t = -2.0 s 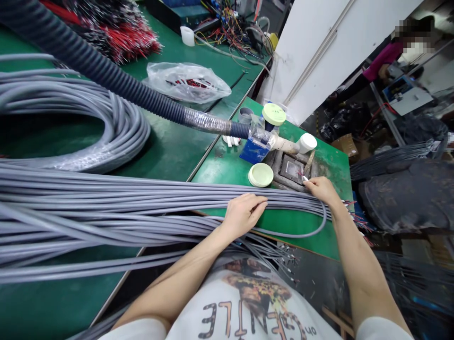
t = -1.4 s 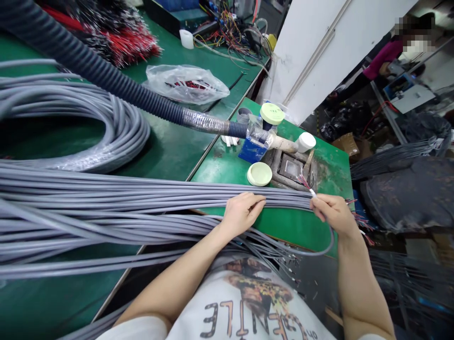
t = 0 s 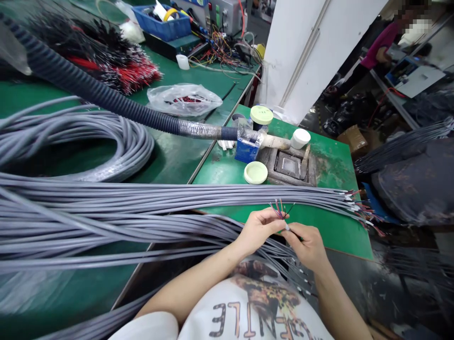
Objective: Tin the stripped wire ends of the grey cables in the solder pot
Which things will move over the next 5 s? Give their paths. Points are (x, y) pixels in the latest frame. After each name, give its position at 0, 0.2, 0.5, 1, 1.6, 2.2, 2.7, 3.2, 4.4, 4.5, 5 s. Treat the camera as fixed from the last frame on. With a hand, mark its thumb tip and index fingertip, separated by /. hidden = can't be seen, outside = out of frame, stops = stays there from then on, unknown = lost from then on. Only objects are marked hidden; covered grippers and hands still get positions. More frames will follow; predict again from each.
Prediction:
grey cable with stripped wire ends: (289, 230) (286, 227) (295, 243) hidden hidden hidden hidden hidden hidden hidden hidden
grey cable with stripped wire ends: hidden hidden hidden hidden (336, 235) (312, 229) (313, 224) (303, 200) (301, 229) (307, 226) (307, 226)
left hand: (286, 222)/(286, 222) (286, 223)/(283, 226) (301, 236)/(291, 232) (300, 216)/(302, 212) (316, 234)/(310, 233) (304, 215)/(299, 214) (305, 212)/(301, 212) (290, 203)/(288, 207) (270, 207)/(274, 208) stops
right hand: (283, 232)/(283, 241) (281, 232)/(284, 245) (295, 244)/(287, 258) (323, 288)/(322, 300) (331, 247)/(310, 250) (311, 234)/(301, 239) (305, 225)/(305, 207) (295, 201)/(295, 206) (284, 159)/(288, 165) (294, 160)/(298, 165) (297, 165)/(300, 169)

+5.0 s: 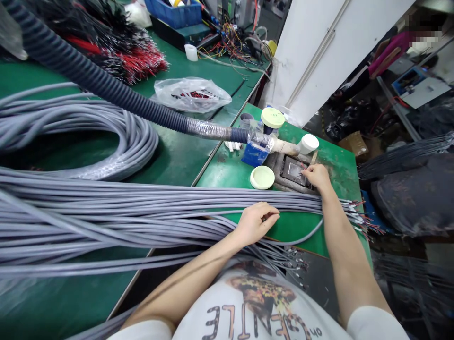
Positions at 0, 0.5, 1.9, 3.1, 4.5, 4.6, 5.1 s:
grey cable with stripped wire ends: (309, 235) (306, 240) (308, 237) (298, 210) (294, 248) (295, 250) (329, 240)
left hand: (278, 216)/(282, 217) (278, 216)/(282, 217) (278, 215)/(280, 217) (296, 206)/(310, 204) (277, 206)/(282, 206) (275, 204)/(281, 205) (284, 231)/(290, 226)
right hand: (303, 171)/(305, 176) (280, 171)/(285, 177) (299, 169)/(302, 174) (299, 212)/(302, 187) (297, 216)/(289, 208) (286, 226)/(276, 220) (291, 168)/(284, 165)

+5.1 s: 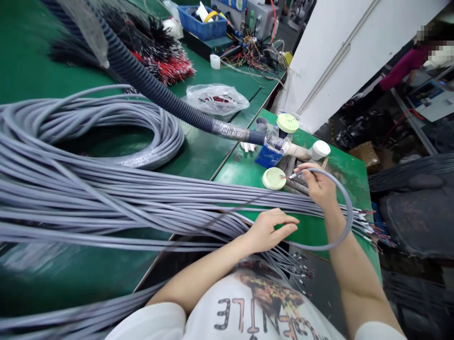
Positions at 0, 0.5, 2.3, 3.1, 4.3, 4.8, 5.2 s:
grey cable with stripped wire ends: (340, 240) (325, 226) (370, 261) (326, 278) (324, 284) (322, 281) (326, 286)
left hand: (296, 228)/(301, 225) (292, 221)/(297, 220) (300, 215)/(304, 217) (305, 220)/(307, 226) (315, 224)/(313, 236) (314, 225)/(310, 238) (325, 235)/(323, 250)
right hand: (306, 170)/(298, 167) (286, 167)/(279, 166) (341, 211)/(336, 202) (310, 258)/(311, 252) (308, 267)/(311, 258) (309, 265)/(311, 258) (313, 274)/(314, 265)

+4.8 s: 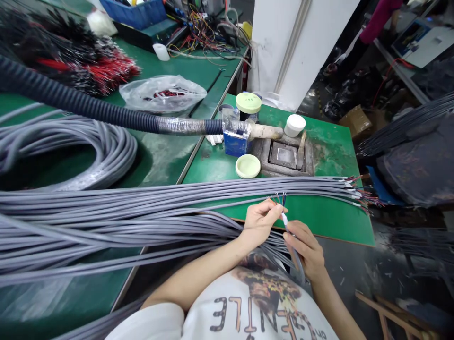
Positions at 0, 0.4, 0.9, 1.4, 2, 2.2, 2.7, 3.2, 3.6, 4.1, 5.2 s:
grey cable with stripped wire ends: hidden hidden hidden (321, 227) (298, 230) (300, 220) (298, 215) (292, 228) (287, 223) (287, 220) (299, 213)
left hand: (284, 205)/(284, 219) (296, 213)/(300, 228) (290, 208)/(292, 202) (300, 228)/(296, 228) (296, 207)/(289, 213) (295, 207)/(289, 210) (285, 201)/(280, 202) (261, 188)/(262, 191) (263, 204)/(266, 201) stops
right hand: (290, 245)/(286, 238) (296, 253)/(292, 245) (335, 281)/(332, 259) (330, 234)/(315, 222) (293, 236)/(285, 230) (298, 227)/(290, 217) (291, 217)/(286, 207) (268, 183)/(267, 187) (253, 161)/(257, 166) (254, 161)/(258, 164) (289, 152)/(293, 154)

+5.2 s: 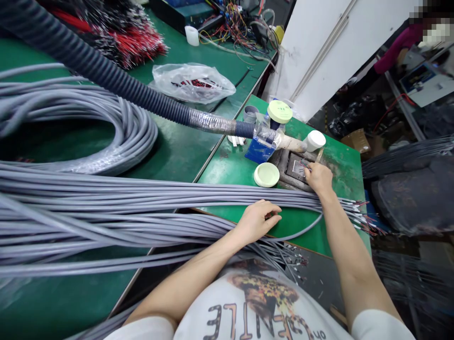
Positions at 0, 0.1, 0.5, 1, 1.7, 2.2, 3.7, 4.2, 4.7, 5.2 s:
grey cable with stripped wire ends: (306, 230) (306, 229) (311, 231) (317, 245) (299, 238) (309, 229) (317, 219) (308, 257) (295, 253) (291, 252)
left hand: (280, 217)/(283, 215) (280, 217)/(283, 215) (280, 217)/(282, 215) (284, 219)/(285, 218) (284, 222)/(285, 220) (284, 222)/(285, 220) (304, 211)/(314, 212) (316, 238)/(316, 246) (298, 229)/(301, 235) (288, 219)/(292, 222)
right hand: (306, 168)/(308, 170) (306, 168)/(308, 170) (310, 169)/(310, 171) (310, 183)/(307, 187) (273, 170)/(275, 172) (310, 169)/(312, 171) (316, 230)/(322, 200) (317, 221)/(311, 211) (336, 200)/(333, 201) (301, 203)/(300, 205)

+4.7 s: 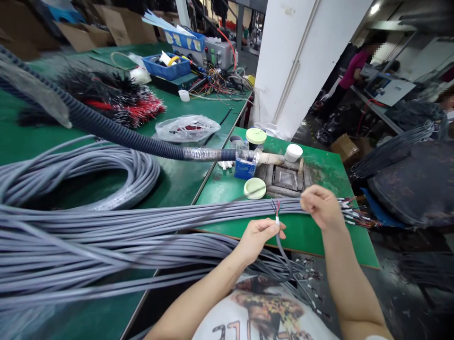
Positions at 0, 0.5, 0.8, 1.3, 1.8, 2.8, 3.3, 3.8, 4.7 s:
grey cable with stripped wire ends: (281, 247) (276, 246) (278, 242) (321, 250) (318, 246) (296, 220) (307, 212) (302, 206) hidden
left hand: (280, 225)/(285, 231) (268, 216)/(275, 221) (260, 208)/(267, 210) (267, 209)/(269, 196) (274, 205)/(278, 198) (248, 206)/(248, 207) (249, 211)/(249, 210) (250, 211)/(250, 209) (271, 215)/(276, 217)
right hand: (304, 193)/(303, 195) (278, 202)/(278, 204) (279, 223)/(268, 217) (300, 203)/(297, 196) (286, 189)/(283, 184) (256, 167)/(256, 169) (288, 157)/(286, 160) (294, 160)/(292, 162) unknown

